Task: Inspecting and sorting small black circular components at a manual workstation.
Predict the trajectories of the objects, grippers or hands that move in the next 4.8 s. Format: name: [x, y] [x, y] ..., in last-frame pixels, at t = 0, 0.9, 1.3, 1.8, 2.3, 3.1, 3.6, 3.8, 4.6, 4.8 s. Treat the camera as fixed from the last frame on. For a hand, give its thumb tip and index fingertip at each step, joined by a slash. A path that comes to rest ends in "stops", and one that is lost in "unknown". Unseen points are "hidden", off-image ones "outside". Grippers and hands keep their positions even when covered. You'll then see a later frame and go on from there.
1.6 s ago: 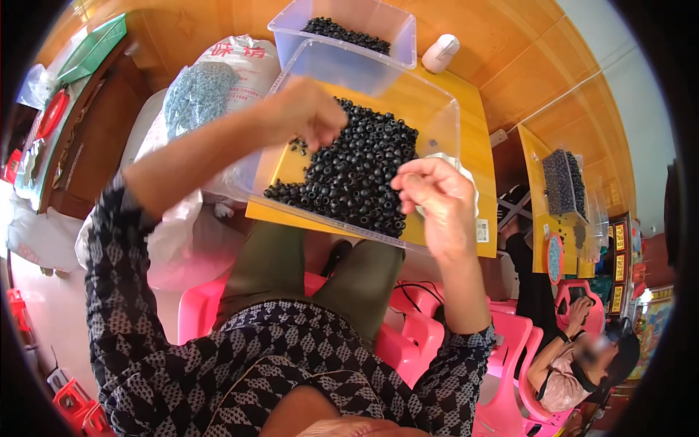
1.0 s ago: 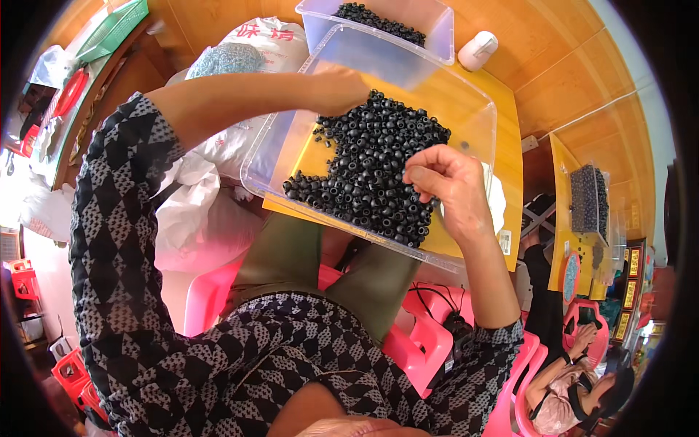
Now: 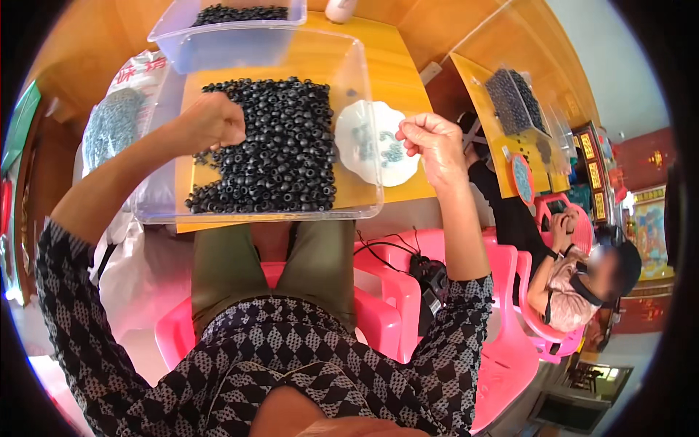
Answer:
black plastic ring bead: hidden [270, 162] [270, 161] [266, 155] [264, 155] [265, 158] [262, 151] [269, 143] [263, 150] [266, 150]
tiny metal ring: hidden hidden hidden hidden hidden hidden hidden hidden [290, 153] [279, 161]
left hand: [235, 135]/[236, 135] [270, 152]/[272, 158] [268, 150]/[274, 155] [267, 144]/[271, 152] [262, 139]/[268, 149] [264, 147]/[270, 154] [258, 141]/[266, 144] [259, 135]/[271, 135] [255, 145]/[268, 138] [258, 153]/[270, 140]
right hand: [405, 125]/[402, 127] [381, 129]/[374, 120] [394, 128]/[392, 120] [378, 136]/[374, 132] [371, 142]/[366, 142] [364, 141]/[364, 141] [379, 141]/[380, 136] [395, 140]/[395, 128] [295, 159]/[294, 146] [287, 167]/[289, 155]

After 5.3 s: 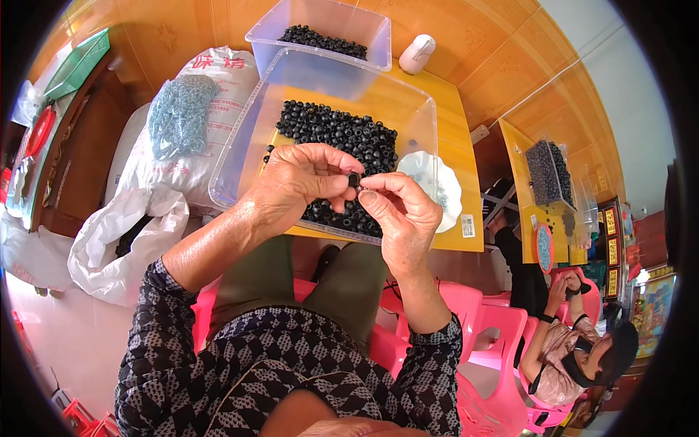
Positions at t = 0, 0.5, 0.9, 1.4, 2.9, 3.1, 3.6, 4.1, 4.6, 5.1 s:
black plastic ring bead: [354, 179] [353, 181] [353, 180] [355, 189] [274, 110] [274, 111] [303, 144] [343, 169] [345, 170] [348, 175]
tiny metal ring: [360, 188] [359, 187] [359, 188] hidden hidden hidden hidden [364, 175] [356, 173] hidden
left hand: [348, 176]/[354, 170] [349, 182]/[356, 175] [349, 182]/[353, 177] [352, 193]/[354, 187] [266, 106]/[275, 116] [266, 109]/[277, 117] [294, 133]/[302, 145] [335, 157]/[341, 168] [339, 162]/[344, 168] [343, 169]/[346, 172]
right hand: [364, 195]/[370, 183] [361, 195]/[369, 185] [361, 197]/[370, 189] [355, 200]/[370, 186] [277, 170]/[272, 156] [285, 173]/[285, 171] [336, 181]/[339, 172] [368, 187]/[375, 173] [361, 179]/[366, 170] [358, 182]/[363, 175]

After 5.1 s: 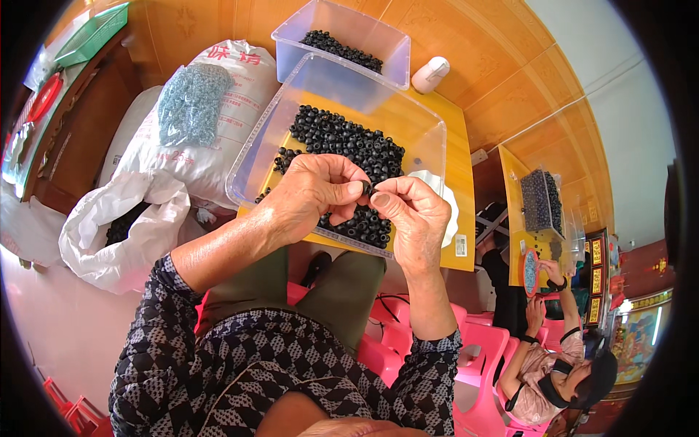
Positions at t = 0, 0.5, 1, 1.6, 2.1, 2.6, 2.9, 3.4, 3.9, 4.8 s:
black plastic ring bead: [366, 188] [366, 197] [367, 207] [366, 207] hidden hidden hidden hidden hidden hidden
left hand: [363, 182]/[364, 185] [363, 195]/[363, 196] [363, 203]/[363, 204] [362, 211]/[362, 210] [363, 191]/[360, 200] [304, 30]/[305, 32] [340, 49]/[342, 49] [283, 152]/[286, 149] [315, 151]/[314, 147] [363, 178]/[361, 181]
right hand: [376, 196]/[380, 189] [370, 204]/[378, 199] [368, 213]/[374, 190] [364, 215]/[365, 196] [366, 205]/[366, 186] [429, 205]/[426, 194] [463, 214]/[460, 205] [467, 220]/[467, 213] [440, 217]/[440, 212] [425, 193]/[424, 189]

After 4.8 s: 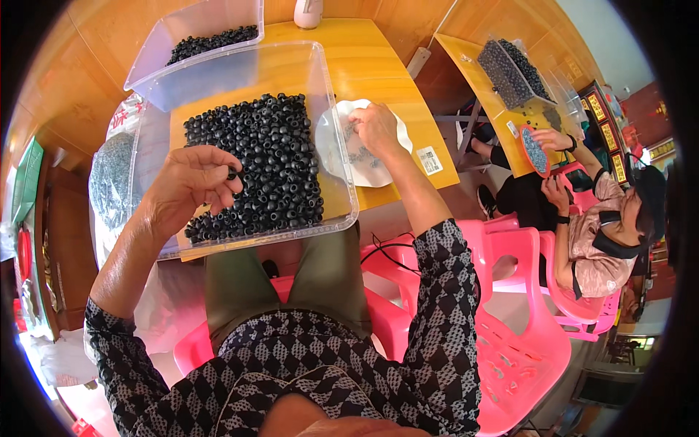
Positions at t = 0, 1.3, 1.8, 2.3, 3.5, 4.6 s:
black plastic ring bead: [232, 173] [227, 171] [226, 178] [226, 175] hidden [137, 163]
tiny metal ring: hidden [289, 164] [242, 186] [232, 186] hidden hidden
left hand: [228, 166]/[235, 168] [212, 159]/[234, 163] [217, 175]/[230, 165] [218, 177]/[230, 170] [183, 160]/[198, 167] [129, 166]/[138, 177]
right hand: [358, 123]/[355, 120] [295, 166]/[297, 152] [250, 189]/[252, 176] [241, 195]/[241, 181] [184, 163]/[205, 161] [178, 189]/[179, 187]

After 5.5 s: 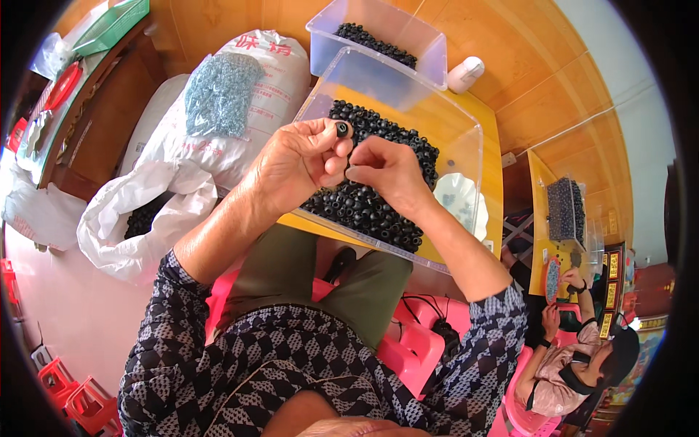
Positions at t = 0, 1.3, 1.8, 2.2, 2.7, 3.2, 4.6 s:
black plastic ring bead: [342, 129] [396, 175] [399, 181] [397, 182] [398, 186] [403, 199] hidden
left hand: [334, 123]/[345, 136] [390, 163]/[391, 179] [395, 171]/[396, 183] [393, 177]/[395, 183] [395, 181]/[396, 186] [396, 190]/[394, 197] [364, 21]/[356, 15]
right hand: [354, 173]/[356, 167] [407, 190]/[417, 176] [406, 192]/[414, 184] [405, 195]/[411, 188] [406, 196]/[410, 185] [402, 213]/[401, 186] [490, 219]/[490, 210]

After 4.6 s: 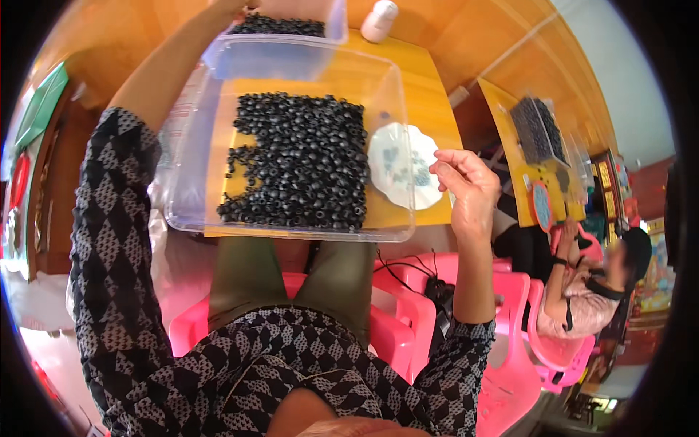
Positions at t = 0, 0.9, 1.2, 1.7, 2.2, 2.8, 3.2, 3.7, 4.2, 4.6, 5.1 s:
left hand: [271, 14]/[263, 10] [234, 188]/[237, 183] [234, 190]/[236, 187] [226, 196]/[231, 194] [234, 182]/[239, 181] [254, 172]/[255, 172] [257, 158]/[255, 161] [254, 177]/[259, 173] [305, 188]/[318, 183] [312, 183]/[326, 175] [300, 167]/[317, 164]
right hand: [442, 170]/[441, 161] [422, 161]/[410, 159] [419, 164]/[408, 161] [427, 178]/[422, 172] [404, 168]/[401, 167] [433, 175]/[433, 172] [440, 185]/[442, 180] [449, 194]/[452, 187] [426, 210]/[432, 201] [332, 197]/[333, 187] [321, 189]/[323, 180]

